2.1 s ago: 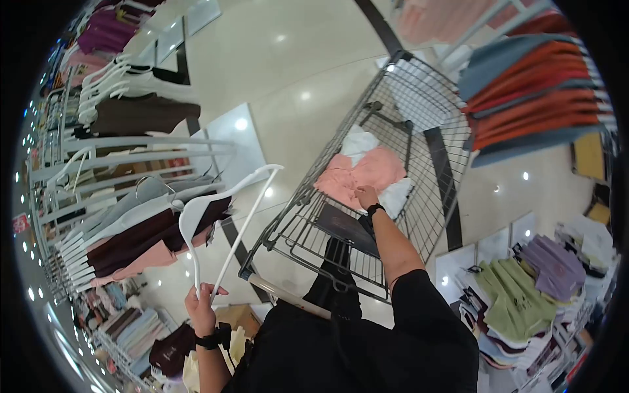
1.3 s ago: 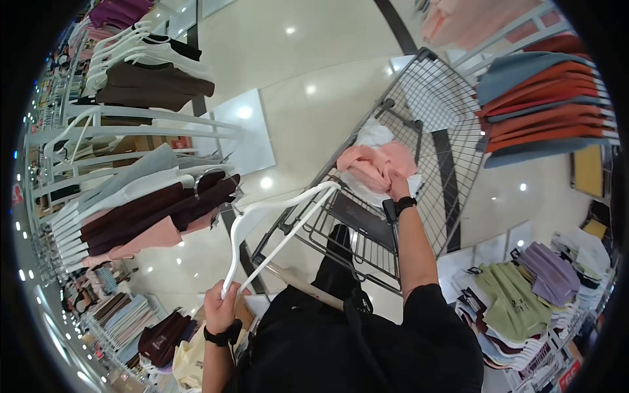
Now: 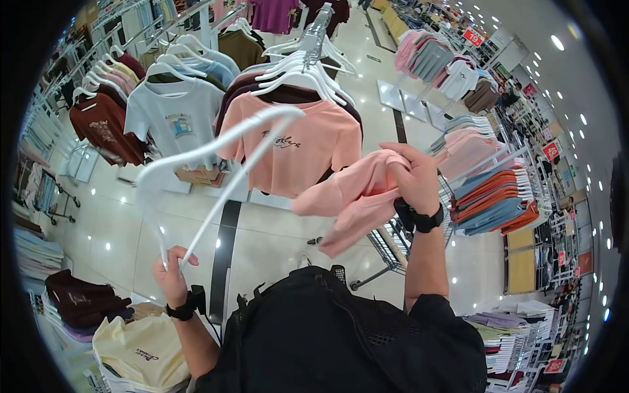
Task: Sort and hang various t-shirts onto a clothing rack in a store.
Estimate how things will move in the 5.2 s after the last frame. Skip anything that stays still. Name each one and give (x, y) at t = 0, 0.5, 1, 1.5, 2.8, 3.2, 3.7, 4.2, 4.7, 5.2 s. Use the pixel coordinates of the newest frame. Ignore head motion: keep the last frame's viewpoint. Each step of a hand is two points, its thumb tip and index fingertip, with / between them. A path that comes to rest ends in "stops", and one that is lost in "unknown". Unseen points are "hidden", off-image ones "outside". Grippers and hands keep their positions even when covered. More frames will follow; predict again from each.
white plastic hanger: (201, 167) (181, 157) (123, 178) (314, 227) (317, 300) (314, 203) (297, 188) (249, 227) (279, 234) (297, 164)
pink t-shirt with gold print: (356, 196) (298, 207) (271, 194) (296, 197) (407, 253) (412, 261) (334, 261) (331, 226) (300, 236) (328, 214)
left hand: (171, 252)/(189, 257) (263, 223)/(255, 236) (210, 203)/(215, 212) (250, 244)/(241, 253) (252, 295)/(248, 310) (320, 273)/(324, 278) (297, 260)/(302, 265) (194, 276)/(205, 265) (224, 252)/(238, 239) (318, 215)/(325, 195)
right hand: (394, 162)/(384, 150) (275, 200)/(278, 189) (317, 175)/(316, 170) (322, 152)/(309, 152) (431, 265)/(431, 254) (438, 248)/(426, 239) (370, 244)/(361, 244) (353, 191)/(356, 201) (319, 204)/(320, 213) (339, 197)/(329, 194)

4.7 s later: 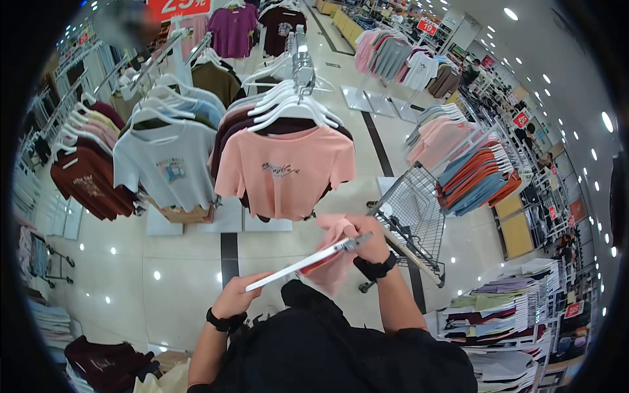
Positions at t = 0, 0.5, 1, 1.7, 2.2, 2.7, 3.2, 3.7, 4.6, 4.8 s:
white plastic hanger: (310, 260) (317, 194) (367, 183) (374, 184) (351, 171) (283, 174) (263, 159) (294, 117) stops
pink t-shirt with gold print: (332, 257) (330, 246) (345, 222) (356, 212) (339, 204) (279, 209) (264, 207) (286, 173) stops
white plastic hanger: (277, 71) (277, 71) (277, 71) (277, 71) (277, 71) (277, 71) (277, 71) (277, 71) (285, 87) (290, 87)
left hand: (262, 289)/(271, 274) (338, 235)/(339, 215) (357, 209)/(353, 210) (326, 162)/(322, 160) (323, 170)/(326, 160) (239, 191)/(234, 191) (212, 168)/(215, 163) (252, 125)/(259, 115) (212, 132)/(213, 133) (210, 144)/(211, 149)
right hand: (344, 226)/(344, 234) (358, 216)/(349, 215) (392, 199)/(385, 195) (404, 192)/(401, 189) (372, 184)/(371, 181) (305, 180)/(304, 166) (301, 174)/(302, 168) (331, 131)/(327, 124) (328, 89)/(331, 82) (326, 87)/(329, 89)

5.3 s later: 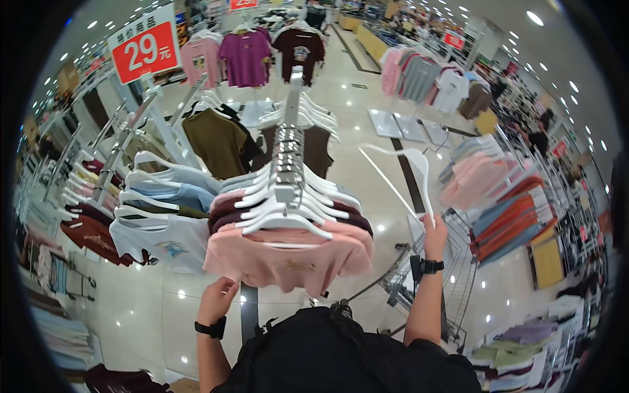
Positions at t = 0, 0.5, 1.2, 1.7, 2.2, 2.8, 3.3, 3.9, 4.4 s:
white plastic hanger: (408, 177) (454, 296) (429, 287) (391, 286) (391, 298) (387, 275) (349, 276) (337, 273) (312, 247)
white printed t-shirt: (420, 279) (420, 279) (420, 279) (414, 279) (405, 284) (449, 267) (392, 310) (390, 300) (357, 307)
left hand: (237, 286)/(233, 286) (312, 328)/(306, 325) (428, 288)/(422, 285) (419, 285)/(417, 291) (416, 299)/(415, 303) (411, 300)/(408, 302) (349, 329)/(347, 336) (344, 331)/(341, 315) (357, 312)/(352, 300)
right hand: (426, 215)/(424, 220) (459, 311)/(456, 314) (488, 273)/(484, 283) (427, 289)/(426, 290) (417, 297)/(419, 295) (452, 273)/(446, 275) (353, 362)/(349, 354) (378, 315)/(375, 305) (392, 282)/(394, 285)

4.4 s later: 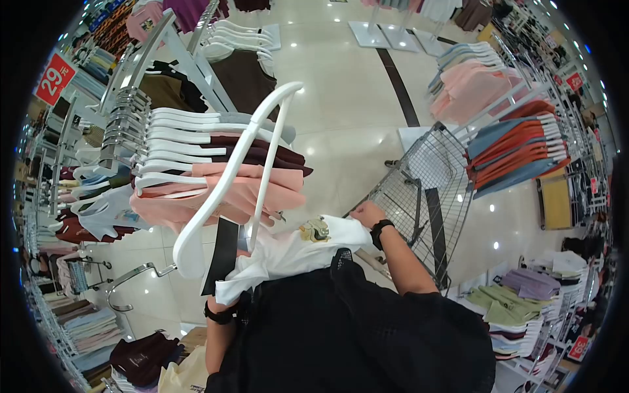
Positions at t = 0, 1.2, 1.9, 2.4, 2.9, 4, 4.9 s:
white plastic hanger: (231, 187) (204, 280) (252, 309) (268, 307) (296, 329) (209, 305) (186, 289)
white printed t-shirt: (295, 251) (247, 293) (257, 342) (310, 323) (314, 328) (211, 321) (245, 294)
left hand: (250, 272)/(248, 255) (200, 327)/(201, 320) (240, 351)/(241, 348) (269, 355)/(269, 354) (273, 368)/(273, 365) (184, 321)/(185, 313) (233, 266)/(236, 252)
right hand: (351, 215)/(356, 217) (240, 315)/(240, 308) (262, 356)/(262, 347) (359, 305)/(352, 297) (353, 288)/(348, 282) (226, 327)/(230, 319) (225, 321)/(222, 313)

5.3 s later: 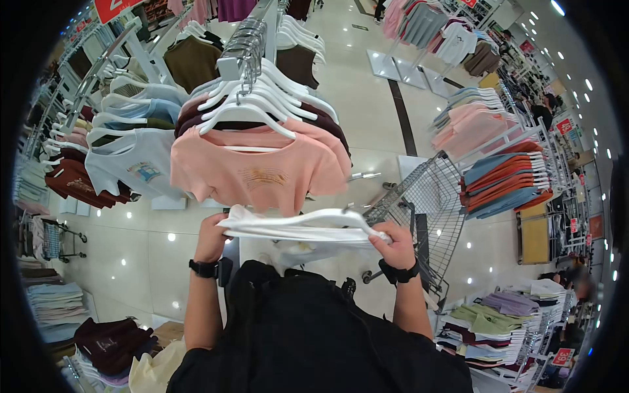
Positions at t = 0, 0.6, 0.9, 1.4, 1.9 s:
white plastic hanger: (314, 223) (295, 210) (274, 163) (254, 143) (254, 137)
white printed t-shirt: (300, 241) (293, 220) (266, 190) (243, 177) (248, 164)
left hand: (231, 222)/(234, 221) (236, 216)/(231, 209) (209, 174)/(208, 171) (197, 162)/(194, 161) (205, 183)/(205, 183)
right hand: (371, 236)/(374, 231) (346, 219)/(349, 214) (304, 162)/(306, 143) (295, 157)/(297, 142) (392, 263)/(406, 260)

